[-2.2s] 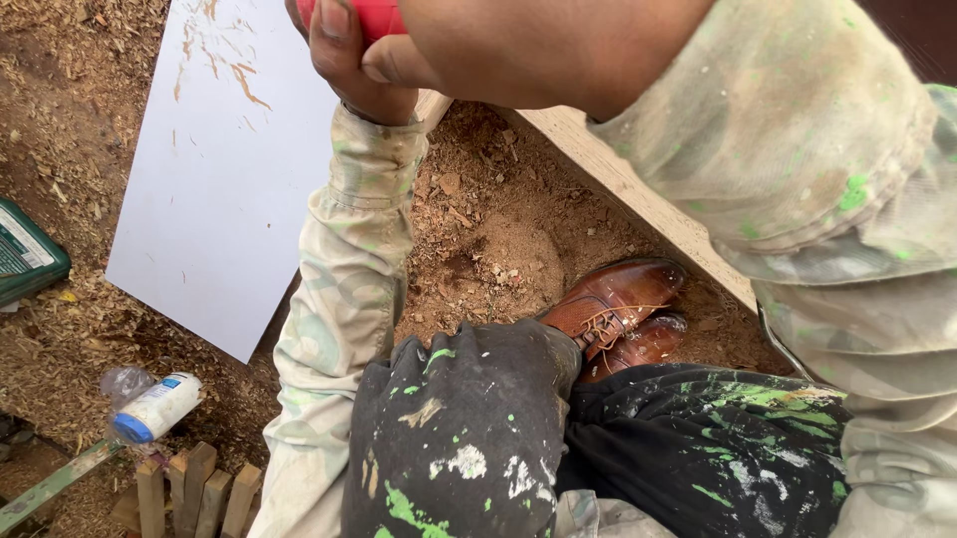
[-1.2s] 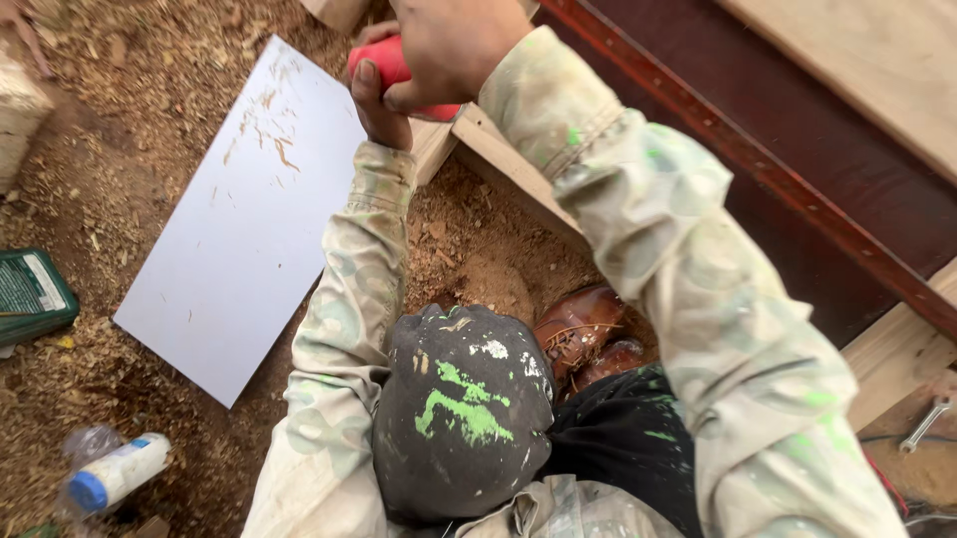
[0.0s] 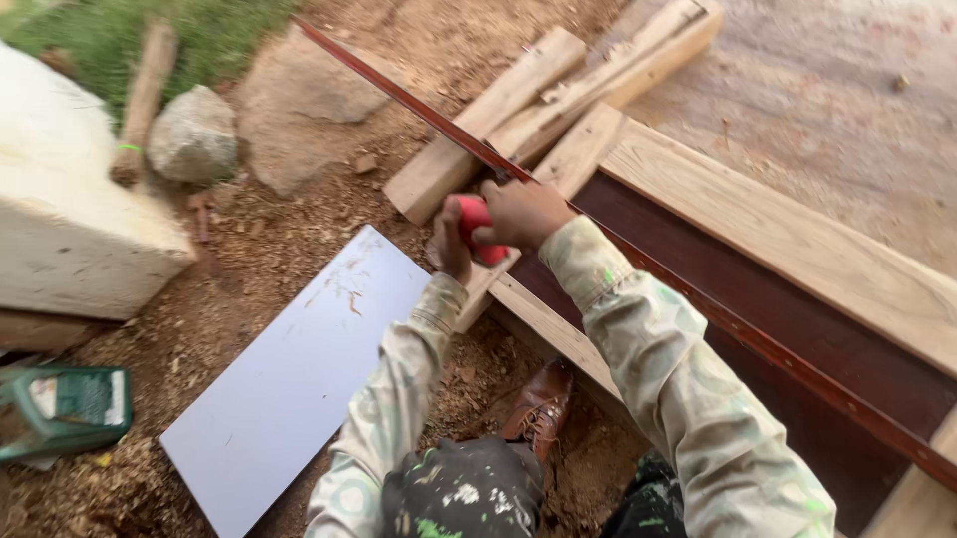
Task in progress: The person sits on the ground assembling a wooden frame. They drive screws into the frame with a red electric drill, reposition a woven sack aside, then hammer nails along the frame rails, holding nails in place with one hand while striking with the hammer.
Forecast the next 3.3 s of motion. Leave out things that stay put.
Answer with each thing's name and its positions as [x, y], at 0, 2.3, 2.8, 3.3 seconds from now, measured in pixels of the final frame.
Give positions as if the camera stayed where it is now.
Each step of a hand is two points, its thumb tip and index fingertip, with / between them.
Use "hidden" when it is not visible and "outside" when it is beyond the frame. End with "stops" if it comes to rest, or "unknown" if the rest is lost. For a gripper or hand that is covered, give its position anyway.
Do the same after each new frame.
red electric drill: [477, 227] hidden hidden [624, 118]

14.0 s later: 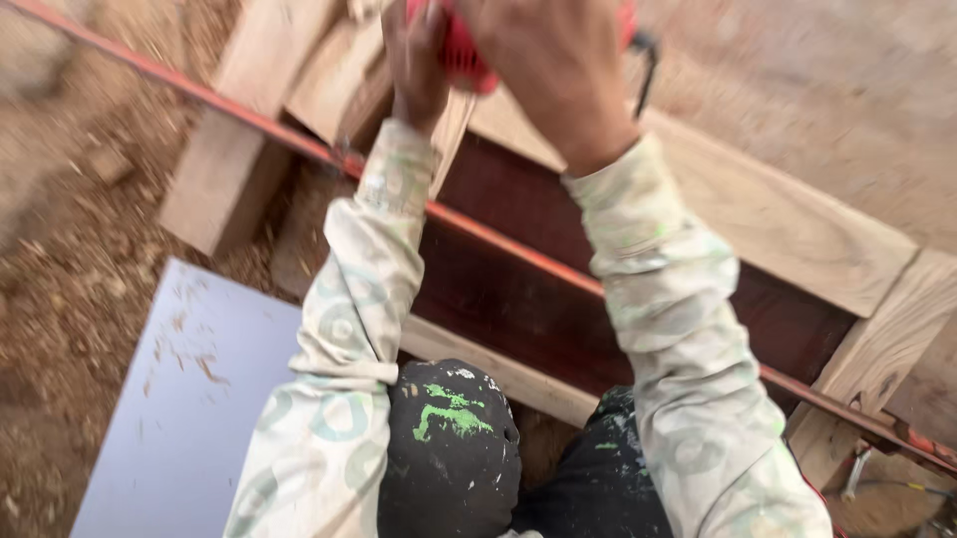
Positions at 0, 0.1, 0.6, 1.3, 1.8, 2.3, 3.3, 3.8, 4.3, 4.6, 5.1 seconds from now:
red electric drill: hidden [477, 38] [634, 108] outside outside outside outside outside outside outside outside

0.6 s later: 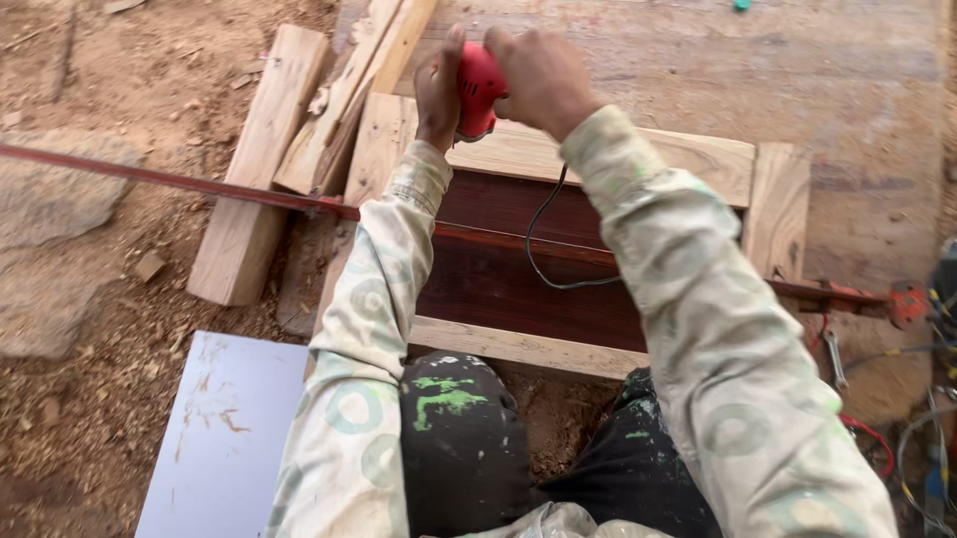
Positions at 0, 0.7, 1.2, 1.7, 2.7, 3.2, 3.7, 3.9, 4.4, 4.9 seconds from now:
red electric drill: [477, 87] [942, 163] [891, 163] [874, 163] [873, 165] [841, 156] [839, 147] [864, 158] [874, 172] [880, 173]
left hand: [461, 12]/[485, 57] [872, 174]/[848, 178] [865, 170]/[917, 195] [854, 170]/[898, 199] [853, 148]/[896, 186] [806, 84]/[783, 119] unknown
right hand: [496, 104]/[499, 50] [940, 176]/outside [887, 172]/[922, 128] [870, 173]/[917, 123] [879, 173]/[881, 179] [855, 183]/[863, 151] [821, 154]/[853, 168] [851, 161]/[870, 151] [860, 172]/[885, 180] [861, 178]/[885, 179]

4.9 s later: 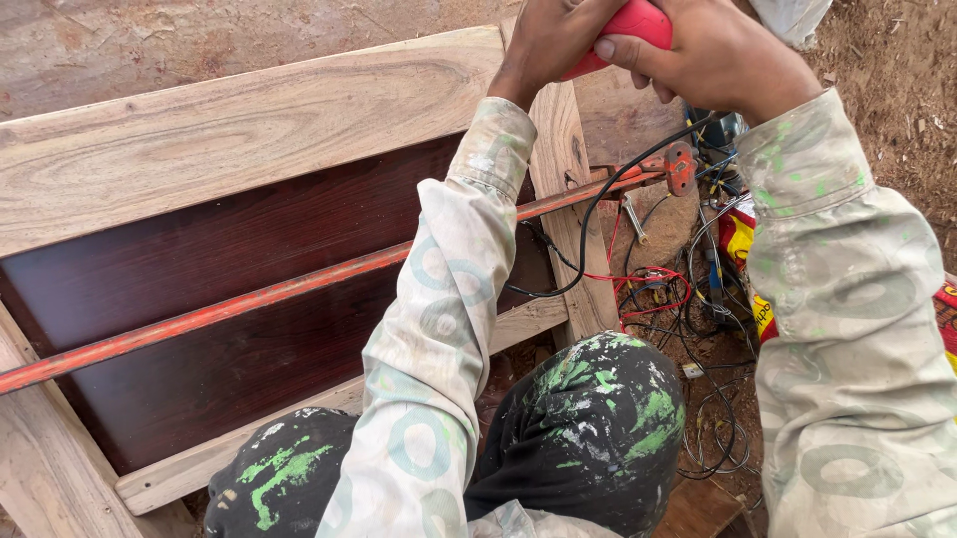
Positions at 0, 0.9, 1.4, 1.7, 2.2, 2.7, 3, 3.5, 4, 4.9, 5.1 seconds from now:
red electric drill: [622, 33] [604, 71] [646, 96] [631, 90] [626, 85] [629, 87] [625, 80] [636, 74] [646, 57] [634, 66] [632, 65]
left hand: outside [652, 9]/[608, 8] [730, 49]/[670, 38] [704, 38]/[652, 32] [693, 39]/[645, 35] [691, 47]/[654, 38] [674, 43]/[669, 34] [674, 41]/[666, 39] [689, 27]/[678, 24] [675, 33]/[666, 32] [673, 26]/[668, 26]
right hand: [606, 52]/[627, 37] [565, 114]/[596, 50] [649, 130]/[657, 81] [636, 126]/[646, 80] [636, 127]/[645, 88] [645, 125]/[647, 88] [639, 119]/[645, 78] [651, 119]/[661, 56] [678, 100]/[684, 55] [662, 113]/[667, 35] [658, 112]/[668, 45]

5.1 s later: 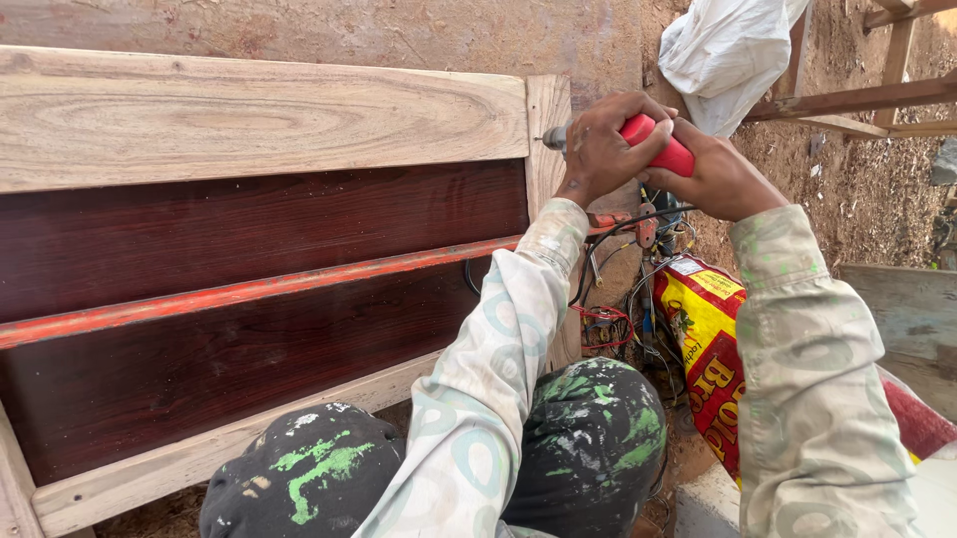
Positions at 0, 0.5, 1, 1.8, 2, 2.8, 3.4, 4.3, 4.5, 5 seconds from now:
red electric drill: [631, 139] [627, 140] [646, 120] [639, 121] [639, 119] [644, 126] [644, 125] [629, 141] [668, 192] [644, 414]
left hand: [673, 117]/[668, 116] [685, 118]/[646, 105] [717, 97]/[670, 84] [696, 100]/[658, 84] [694, 104]/[656, 86] [699, 110]/[659, 90] [696, 116]/[659, 93] [524, 67]/[498, 45] [458, 65]/[442, 64] [458, 293]/[459, 238]
right hand: [645, 179]/[654, 130] [624, 174]/[639, 133] [649, 150]/[658, 121] [639, 156]/[655, 106] [649, 158]/[661, 106] [663, 167]/[671, 119] [665, 167]/[667, 123] [631, 161]/[641, 113] [664, 224]/[700, 178] [658, 444]/[638, 422]

